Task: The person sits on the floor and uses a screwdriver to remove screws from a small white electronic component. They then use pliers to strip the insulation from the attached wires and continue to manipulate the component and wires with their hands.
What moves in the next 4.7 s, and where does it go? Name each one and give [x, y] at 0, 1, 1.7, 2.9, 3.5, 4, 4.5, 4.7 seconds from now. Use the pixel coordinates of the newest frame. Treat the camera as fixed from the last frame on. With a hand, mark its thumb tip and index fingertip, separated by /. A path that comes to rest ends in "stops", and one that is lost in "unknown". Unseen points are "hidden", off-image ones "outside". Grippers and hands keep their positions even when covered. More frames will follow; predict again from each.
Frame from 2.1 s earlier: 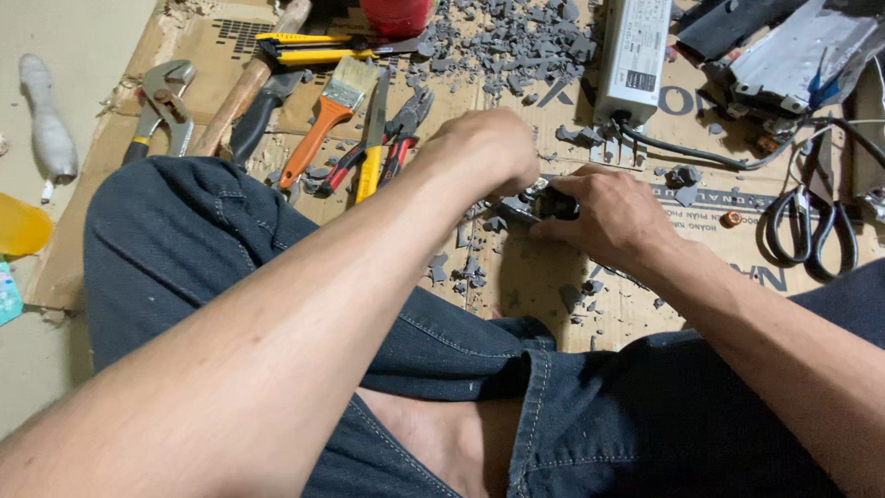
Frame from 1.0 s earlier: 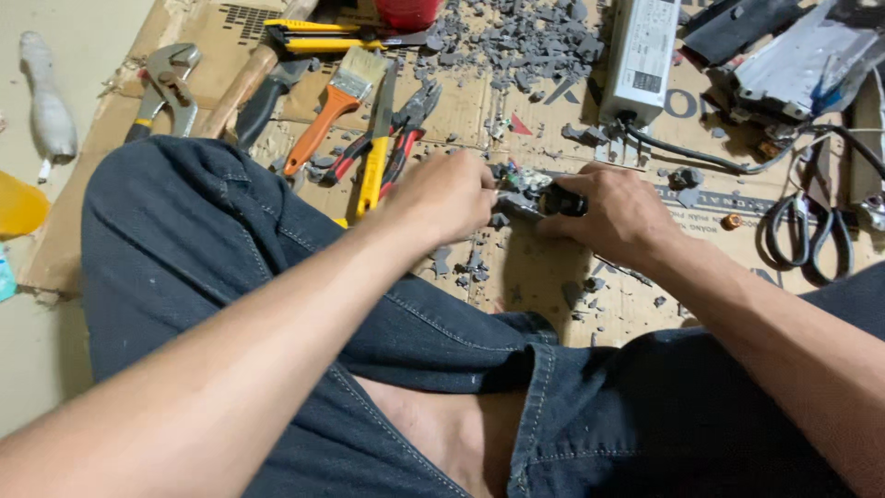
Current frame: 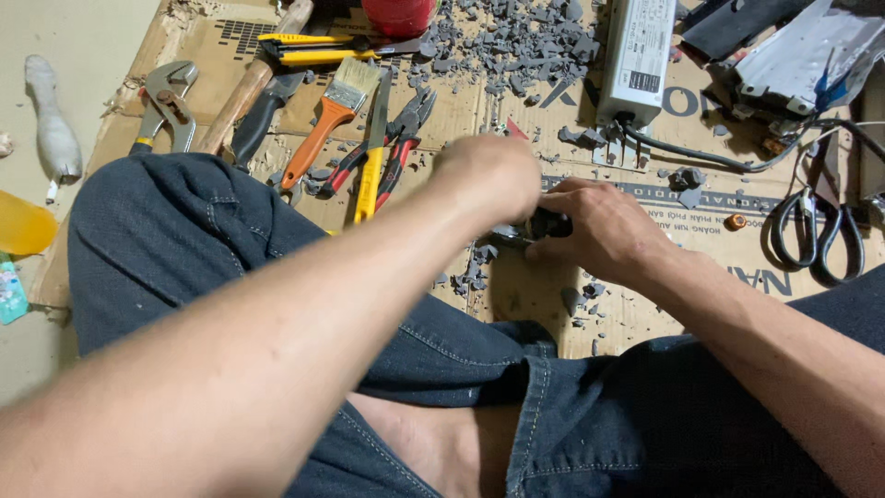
circuit board with components: [549, 223] [528, 203] [584, 183] [569, 199] [537, 211] [533, 211] [529, 207] [562, 207]
amber-handled screwdriver: hidden hidden [436, 243] [414, 260] [450, 268] [453, 277] stops
left hand: [507, 191]/[497, 195] [463, 240]/[473, 242] [466, 250]/[467, 241] [454, 244]/[461, 225] [468, 257]/[468, 244] [471, 258]/[472, 246] [470, 259]/[472, 248] [464, 250]/[460, 229]
right hand: [536, 245]/[530, 212] [517, 233]/[520, 185] [528, 223]/[520, 173] [551, 230]/[564, 183] [524, 231]/[521, 173] [517, 228]/[514, 183] [515, 229]/[524, 186] [551, 241]/[564, 178]

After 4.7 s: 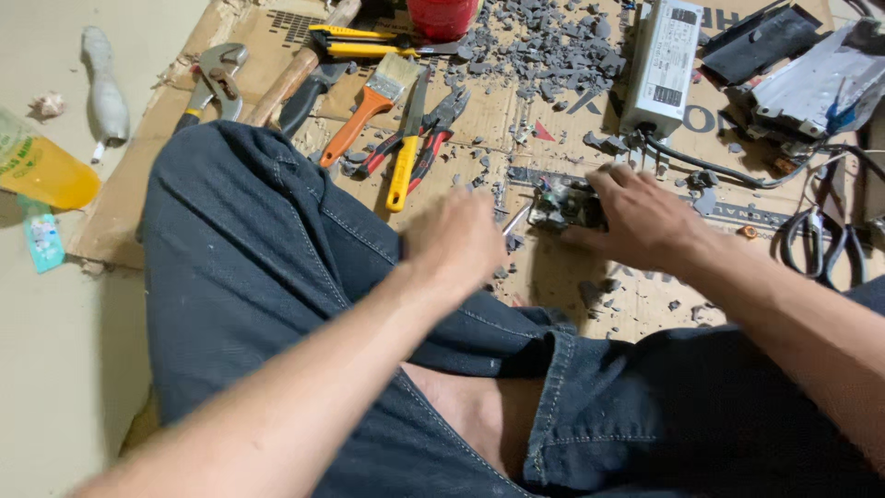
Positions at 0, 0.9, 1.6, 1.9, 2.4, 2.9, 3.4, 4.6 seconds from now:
circuit board with components: [581, 206] [582, 219] [594, 209] [587, 207] [591, 191] [589, 190] [587, 188] [620, 251]
amber-handled screwdriver: [509, 228] [525, 271] stops
red and black pliers: [426, 130] [433, 130] [449, 154] [512, 186] [528, 176] [510, 204] [506, 218] [506, 176]
yellow-handled knife: [409, 140] [397, 109] [387, 123] stops
left hand: [487, 238]/[483, 220] [413, 173]/[400, 127] [429, 183]/[404, 191] [479, 214]/[460, 211] [500, 211]/[482, 186] [522, 225]/[524, 231] [532, 226]/[544, 242] [496, 227]/[479, 239]
right hand: [569, 238]/[584, 180] [574, 262]/[603, 212] [568, 248]/[616, 196] [567, 248]/[609, 196] [560, 232]/[614, 180] [561, 234]/[616, 181] [558, 232]/[611, 176] [599, 180]/[591, 180]

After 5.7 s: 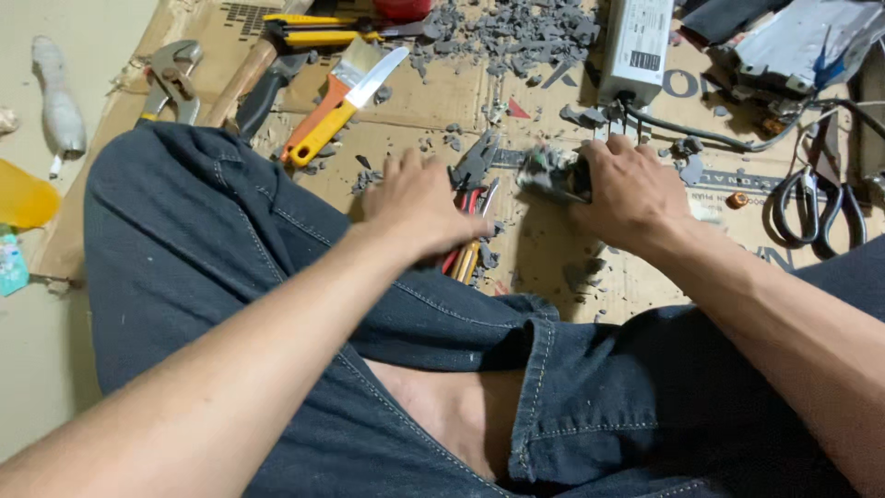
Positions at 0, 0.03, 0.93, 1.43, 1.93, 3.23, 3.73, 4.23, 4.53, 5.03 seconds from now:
circuit board with components: [570, 176] [568, 178] [568, 194] [573, 197] [565, 207] [569, 196] [569, 200] [580, 206] [560, 208] [559, 209]
amber-handled screwdriver: [473, 243] [473, 243] [473, 243] [473, 243] [496, 201] [507, 202] [505, 204] [500, 209] [497, 211] [492, 217]
red and black pliers: [466, 191] [464, 193] [456, 189] [435, 147] [411, 143] stops
left hand: [493, 219]/[444, 171] [490, 233]/[443, 175] [457, 199]/[441, 180] [419, 171]/[405, 135] [486, 217]/[476, 220] [509, 237]/[508, 244] [492, 240]/[512, 225] [545, 180]/[543, 187] [491, 227]/[502, 240] [497, 256]/[498, 241]
right hand: [566, 212]/[590, 168] [568, 215]/[590, 166] [555, 226]/[569, 176] [556, 221]/[574, 175] [554, 235]/[563, 194] [557, 217]/[578, 185] [573, 234]/[576, 193] [565, 227]/[568, 203] [564, 229]/[566, 196] [560, 239]/[564, 200]

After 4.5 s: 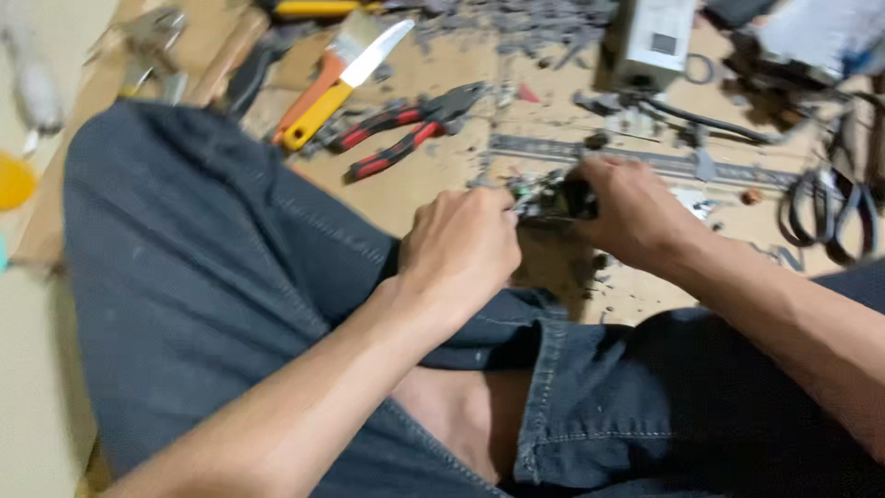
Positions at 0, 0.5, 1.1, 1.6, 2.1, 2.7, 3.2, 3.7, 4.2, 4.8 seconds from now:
left hand: [501, 220]/[510, 232] [506, 249]/[506, 233] [501, 239]/[504, 255] [485, 257]/[490, 246] [477, 249]/[487, 244] [493, 221]/[511, 227] [513, 205]/[524, 204] [517, 209]/[529, 202] [504, 173]/[504, 196] [520, 175]/[499, 185]

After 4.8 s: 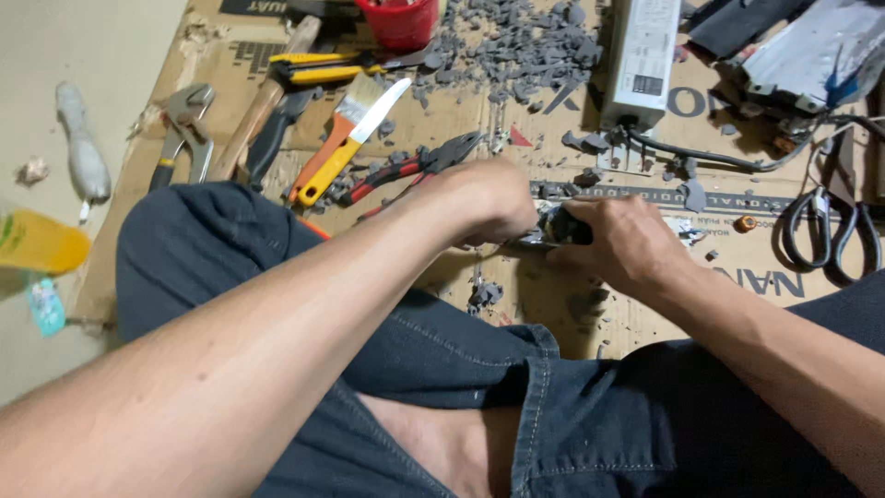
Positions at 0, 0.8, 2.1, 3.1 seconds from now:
circuit board with components: [567, 224] [572, 230] [563, 223] [610, 213]
amber-handled screwdriver: hidden hidden [494, 210] [463, 248]
left hand: [515, 219]/[498, 227] [529, 242]/[527, 257] [486, 227]/[498, 218] [418, 205]/[404, 169]
right hand: [558, 260]/[565, 216] [553, 260]/[557, 225] [547, 257]/[564, 219] [600, 238]/[614, 191]

